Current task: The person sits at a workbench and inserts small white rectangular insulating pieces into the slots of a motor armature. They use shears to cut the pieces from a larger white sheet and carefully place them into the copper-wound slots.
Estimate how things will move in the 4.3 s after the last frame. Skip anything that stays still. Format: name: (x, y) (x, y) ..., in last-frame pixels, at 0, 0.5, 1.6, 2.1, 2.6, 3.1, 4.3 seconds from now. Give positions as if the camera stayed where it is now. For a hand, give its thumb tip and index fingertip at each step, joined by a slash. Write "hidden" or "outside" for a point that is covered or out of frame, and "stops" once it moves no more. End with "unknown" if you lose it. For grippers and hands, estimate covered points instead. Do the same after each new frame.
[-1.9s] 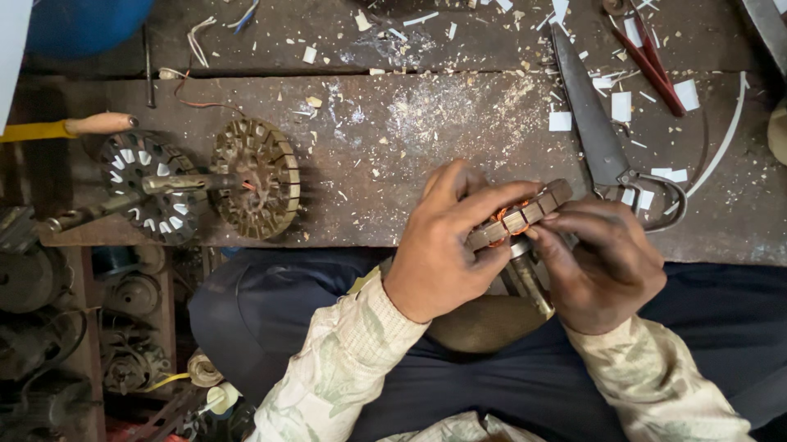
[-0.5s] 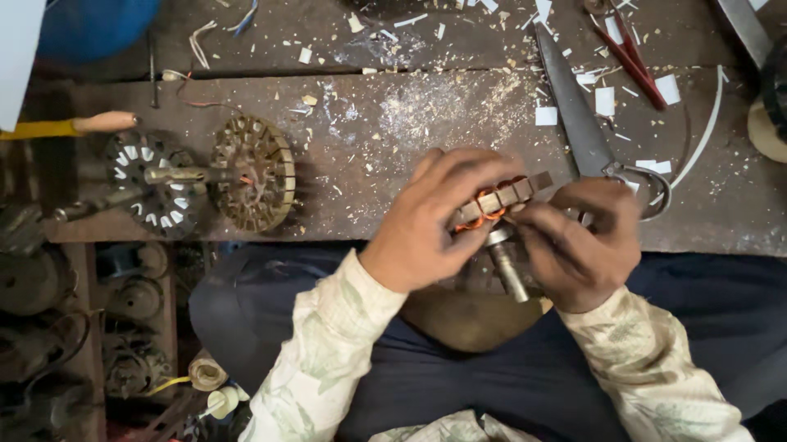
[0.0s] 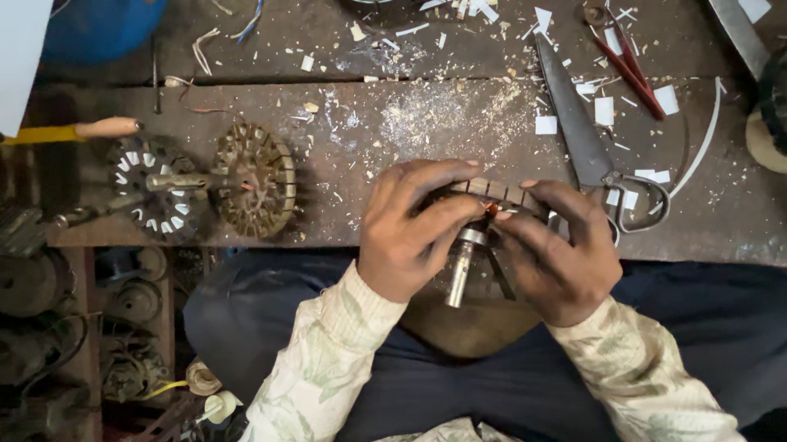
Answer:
copper-wound motor armature: (487, 206) (490, 209) (453, 163) (443, 160) stops
large metal shears: (589, 153) (589, 153) (586, 155) (781, 140) (706, 164) (695, 176) (562, 260)
small white insulating piece: (546, 124) (546, 124) (546, 124) (546, 124) (546, 124) hidden (550, 166)
left hand: (460, 214)/(471, 202) (465, 221)/(484, 205) (440, 148)/(426, 92) (579, 237)/(589, 176) (586, 243)/(554, 147) (551, 291)/(554, 213) (546, 200)/(546, 170)
right hand: (504, 230)/(509, 217) (502, 226)/(508, 218) (592, 219)/(628, 148) (721, 237)/outside (670, 242)/(735, 173) (645, 255)/(752, 177) (559, 353)/(541, 259)

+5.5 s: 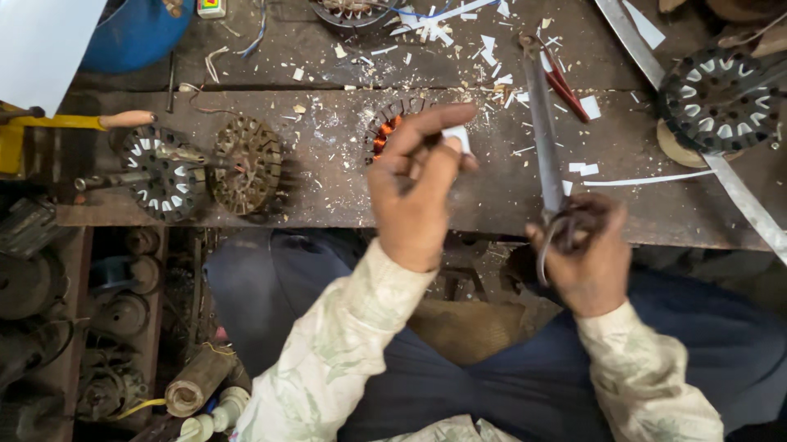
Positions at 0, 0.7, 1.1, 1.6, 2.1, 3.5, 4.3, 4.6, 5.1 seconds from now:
copper-wound motor armature: (401, 138) (401, 138) (401, 138) (401, 138) (401, 138) (401, 138) (401, 138) (401, 138) (420, 147)
large metal shears: (551, 178) (533, 143) stops
small white insulating piece: (456, 138) (494, 216) (492, 224) (482, 227) (486, 235) (485, 224) (485, 227) (523, 212) (512, 190)
left hand: (453, 146)/(465, 121) (476, 210)/(473, 196) (474, 225)/(476, 212) (470, 222)/(474, 215) (475, 223)/(471, 217) (470, 219)/(476, 209) (464, 216)/(463, 202) (350, 125)/(343, 111) (422, 139)/(400, 112)
right hand: (532, 230)/(577, 197) (499, 219)/(508, 192) (500, 220)/(506, 207) (490, 239)/(492, 216) (489, 233)/(501, 222) (491, 232)/(485, 213) (488, 229)/(498, 213) (523, 209)/(532, 202) (520, 190)/(523, 184)

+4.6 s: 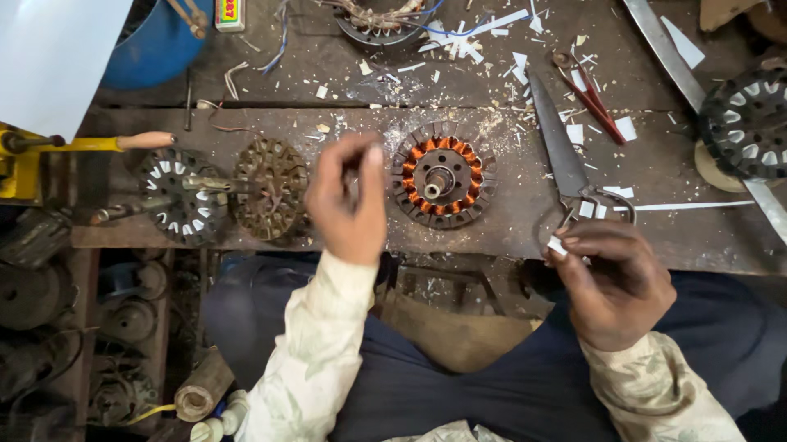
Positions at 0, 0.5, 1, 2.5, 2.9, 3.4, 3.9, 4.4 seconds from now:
copper-wound motor armature: (443, 176) (453, 177) (491, 222) (494, 223) (498, 225) (501, 222) (501, 224) (489, 216)
small white insulating piece: (557, 247) (545, 221) (515, 222) (509, 232) (515, 233) (513, 232) (505, 228) (497, 224)
left hand: (381, 155)/(373, 139) (451, 164)/(429, 135) (490, 233)/(484, 204) (489, 245)/(497, 233) (487, 244)/(500, 237) (489, 244)/(506, 238) (492, 245)/(501, 244) (483, 232)/(481, 199)
right hand: (563, 251)/(574, 245) (559, 229)/(563, 224) (520, 230)/(532, 229) (515, 247)/(522, 231) (518, 246)/(529, 232) (515, 243)/(522, 227) (521, 249)/(522, 228) (526, 230)/(547, 202)

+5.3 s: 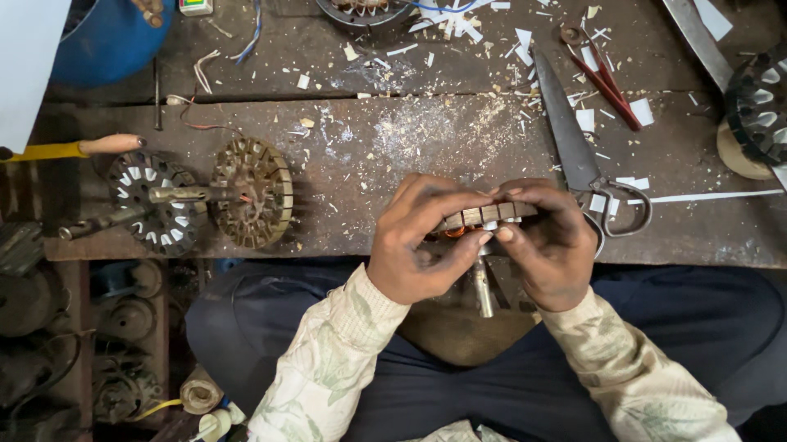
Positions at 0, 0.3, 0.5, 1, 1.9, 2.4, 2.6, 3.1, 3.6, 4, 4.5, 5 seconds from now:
copper-wound motor armature: (482, 217) (483, 221) (486, 219) (477, 204) (471, 240) (457, 263) (458, 261) (461, 259) (459, 258) (460, 258) (492, 223) (502, 222)
left hand: (479, 237)/(483, 198) (482, 235)/(484, 202) (482, 232)/(484, 199) (469, 222)/(476, 179) (485, 265)/(488, 202) (455, 287)/(468, 236) (451, 290)/(468, 242) (455, 284)/(463, 241) (457, 280)/(461, 241) (457, 286)/(476, 235) (489, 265)/(497, 189) (497, 243)/(495, 201)
right hand: (499, 233)/(517, 196) (499, 233)/(521, 201) (498, 227)/(518, 199) (494, 217)/(503, 207) (515, 255)/(539, 226) (471, 315)/(501, 282) (458, 324)/(492, 291) (455, 329)/(488, 262) (454, 316)/(488, 253) (465, 298)/(486, 259) (530, 225)/(543, 198) (527, 237)/(528, 210)

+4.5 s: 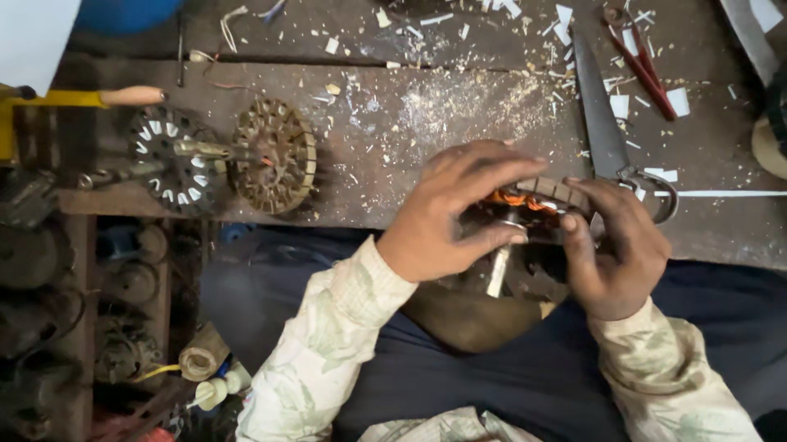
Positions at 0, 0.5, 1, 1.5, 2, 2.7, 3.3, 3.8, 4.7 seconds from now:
copper-wound motor armature: (526, 205) (537, 204) (539, 215) (533, 195) (532, 194) (534, 204) (538, 203) (515, 167) (503, 169)
left hand: (519, 247)/(539, 168) (531, 225)/(535, 181) (533, 233)/(539, 192) (531, 213)/(531, 175) (533, 213)/(530, 173) (508, 214)/(526, 200) (509, 211)/(530, 200) (483, 145)/(483, 129) outside
right hand: (565, 210)/(581, 183) (559, 223)/(562, 196) (553, 236)/(566, 199) (549, 221)/(575, 206) (561, 212)/(565, 202) (556, 218)/(557, 210) (556, 225)/(554, 213) (598, 209)/(611, 181) (616, 209)/(667, 146)

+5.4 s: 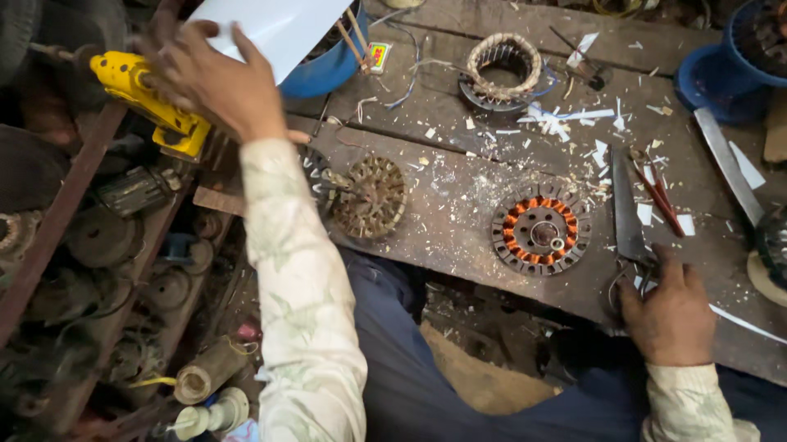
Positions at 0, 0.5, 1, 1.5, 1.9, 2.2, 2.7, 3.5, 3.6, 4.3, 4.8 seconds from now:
large metal shears: (630, 233) (631, 236) (639, 237) (756, 227) (699, 246) (688, 245) (775, 255) (589, 339) (539, 343) (509, 283) (508, 282)
large white insulating sheet: (277, 25) outside outside (616, 143) (619, 169) (627, 164) outside (600, 124) (597, 130) (579, 111) (579, 109)
left hand: (234, 34)/(213, 32) (301, 110)/(250, 26) (346, 35)/outside (615, 313)/(641, 294) (550, 261)/(562, 258) (513, 201)/(518, 196) (741, 162)/outside (468, 215)/(453, 180) (462, 214)/(454, 176) (473, 224)/(466, 179) (473, 224)/(465, 178)
right hand: (619, 283)/(656, 245) (619, 277)/(656, 246) (627, 281)/(669, 240) (710, 279)/outside (664, 298)/(723, 255) (642, 296)/(683, 250) (688, 307)/(760, 269) (601, 413)/(565, 348) (559, 404)/(522, 357) (499, 345)/(499, 295) (495, 341)/(502, 295)

